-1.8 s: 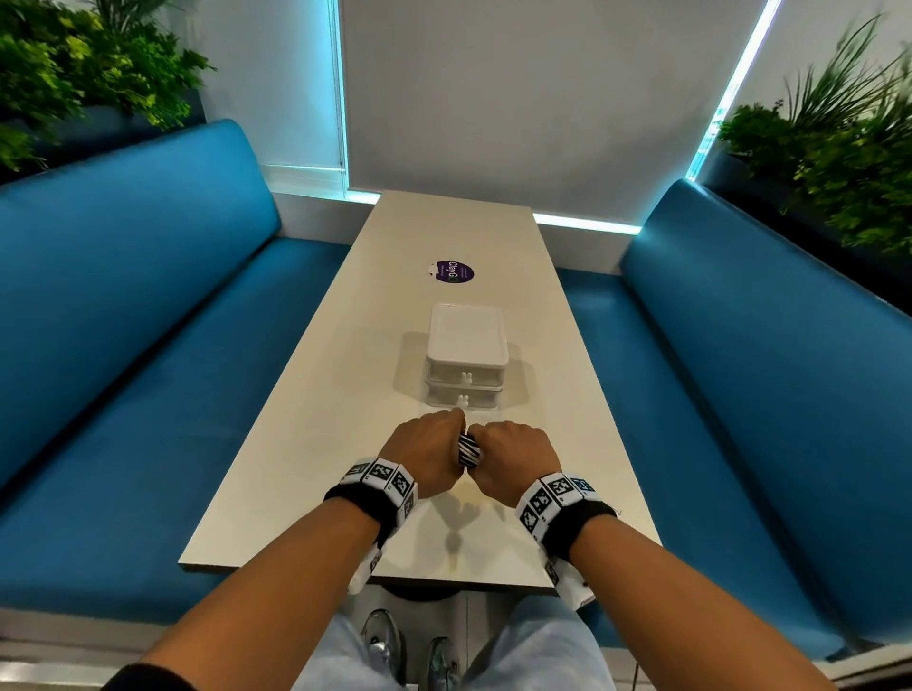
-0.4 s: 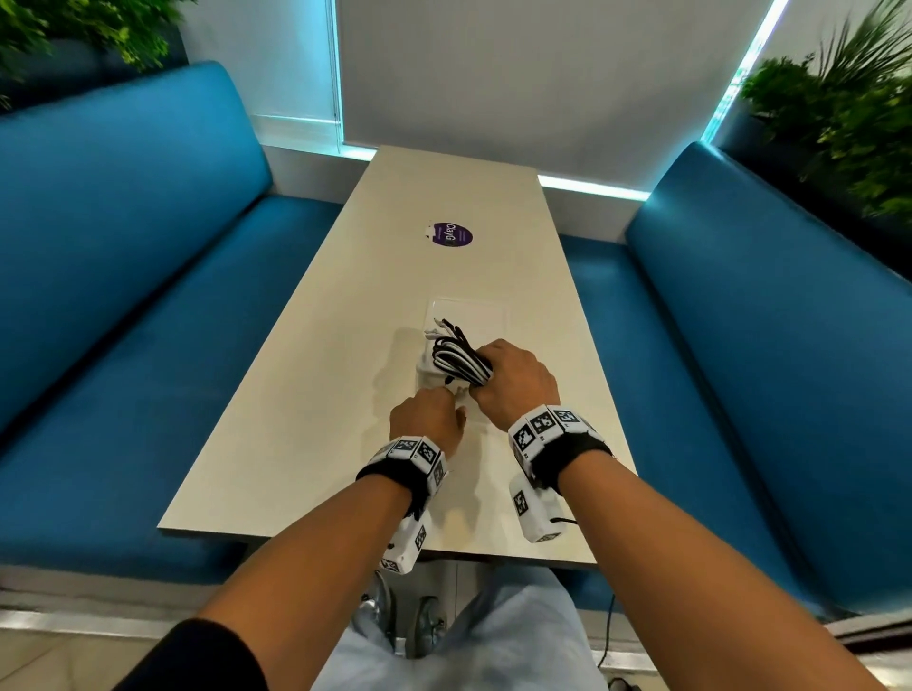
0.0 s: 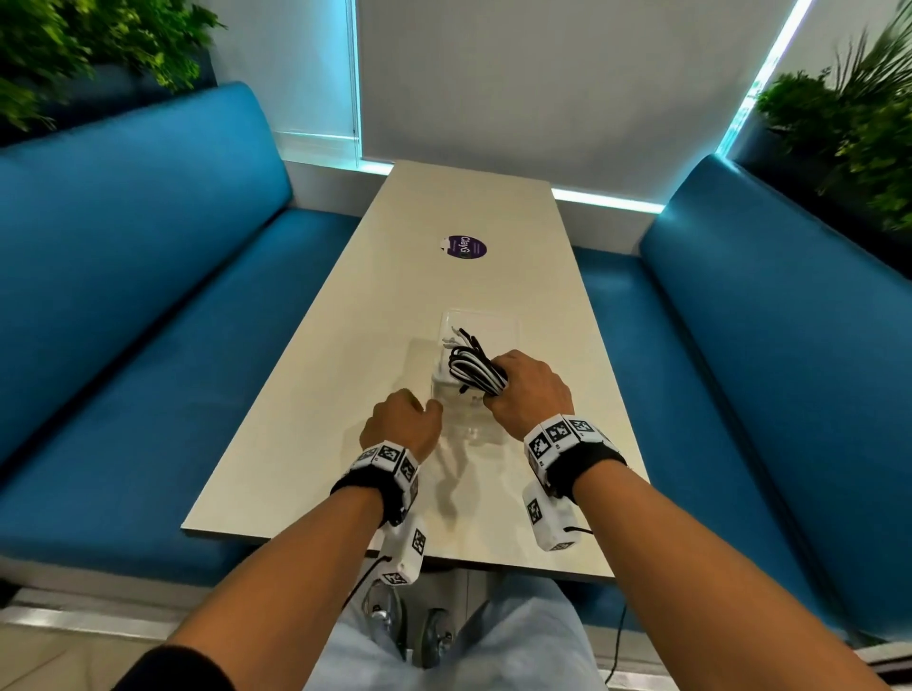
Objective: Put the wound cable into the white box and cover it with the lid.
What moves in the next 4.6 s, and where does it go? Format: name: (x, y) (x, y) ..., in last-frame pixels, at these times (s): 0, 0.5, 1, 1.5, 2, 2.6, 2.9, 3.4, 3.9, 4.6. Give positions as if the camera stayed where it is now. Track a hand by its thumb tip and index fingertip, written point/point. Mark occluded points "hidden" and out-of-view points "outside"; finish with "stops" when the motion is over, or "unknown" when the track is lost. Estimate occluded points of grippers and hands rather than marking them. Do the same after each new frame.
black and white cable bundle: (476, 368) (476, 368) (479, 370) (481, 369) (492, 442) (471, 441) (471, 456) (476, 463) (477, 462) (468, 463)
clear plastic drawer: (467, 416) (474, 469) stops
left hand: (435, 404)/(423, 418) (438, 429)/(433, 429) (438, 420)/(428, 400) (437, 420)/(446, 350) (446, 436)/(451, 352) (449, 432)/(449, 352) (452, 432)/(450, 352) (465, 436)/(445, 354) (469, 442)/(447, 354) (461, 427)/(449, 353)
right hand: (482, 395)/(488, 378) (486, 394)/(487, 376) (486, 395)/(488, 377) (488, 396)/(489, 377) (483, 485)/(515, 434) (448, 461)/(490, 418) (472, 437)/(486, 430) (489, 440)/(499, 447) (478, 425)/(477, 397) (459, 447)/(463, 442)

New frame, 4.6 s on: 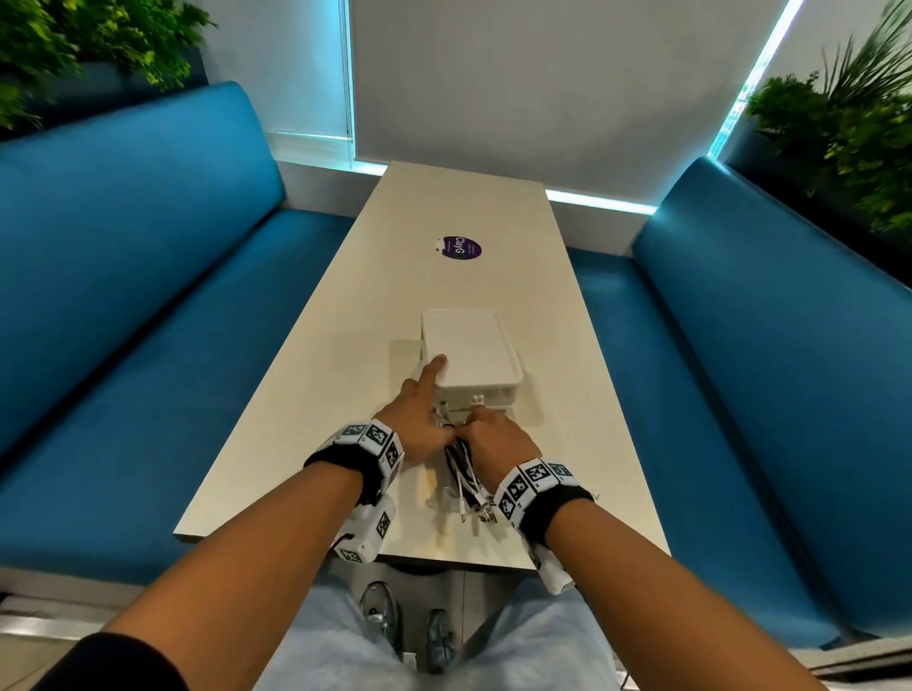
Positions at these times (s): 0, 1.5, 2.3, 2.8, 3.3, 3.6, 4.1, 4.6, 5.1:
black and white cable bundle: (465, 464) (459, 445) (466, 433) (473, 453) (466, 449) (472, 451) (474, 444) (475, 436) (475, 434)
clear plastic drawer: (462, 473) (463, 460) (468, 451) (472, 460) (472, 460) (475, 461) (476, 452) (473, 449) (475, 444)
left hand: (457, 429)/(445, 354) (442, 416)/(443, 356) (450, 426)/(445, 354) (439, 424)/(449, 354) (436, 421)/(449, 356) (429, 423)/(450, 360) (462, 446)/(450, 357) (450, 428)/(447, 362) (449, 444)/(453, 359)
right hand: (456, 448)/(459, 443) (470, 461)/(478, 453) (461, 467)/(459, 452) (478, 411)/(478, 424) (492, 459)/(487, 462) (492, 460)/(522, 473) (497, 433)/(517, 472) (453, 450)/(498, 466) (467, 444)/(507, 457)

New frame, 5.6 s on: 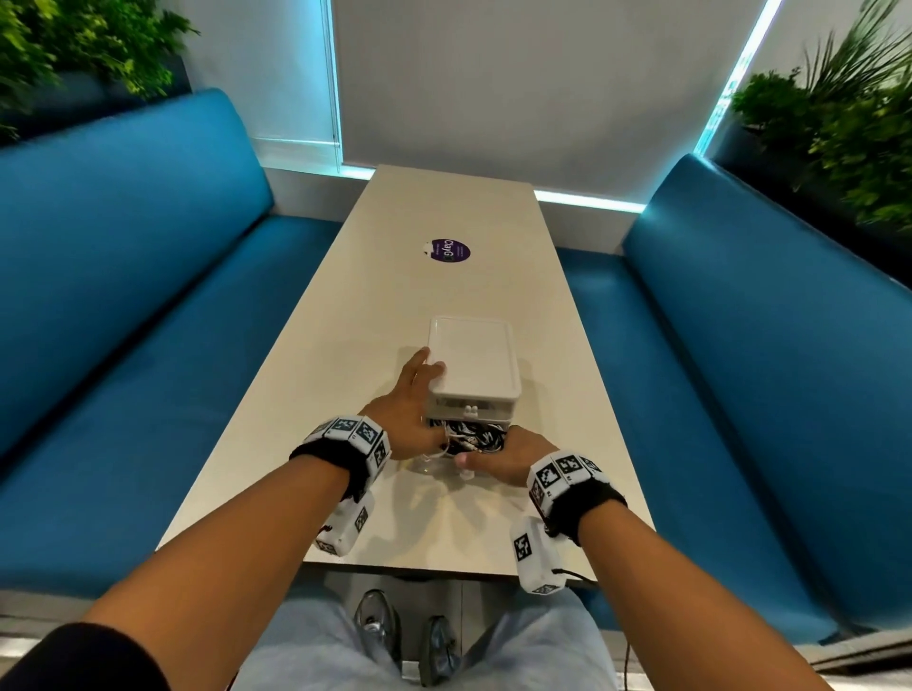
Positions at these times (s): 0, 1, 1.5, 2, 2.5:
clear plastic drawer: (467, 447) (466, 443) (465, 441) (472, 435) (469, 429)
left hand: (449, 437)/(442, 363) (454, 458)/(441, 364) (442, 438)/(438, 366) (435, 430)/(438, 372) (435, 423)/(440, 373)
right hand: (455, 460)/(468, 439) (462, 432)/(493, 441) (471, 442)/(486, 441) (468, 425)/(505, 411) (478, 427)/(498, 408)

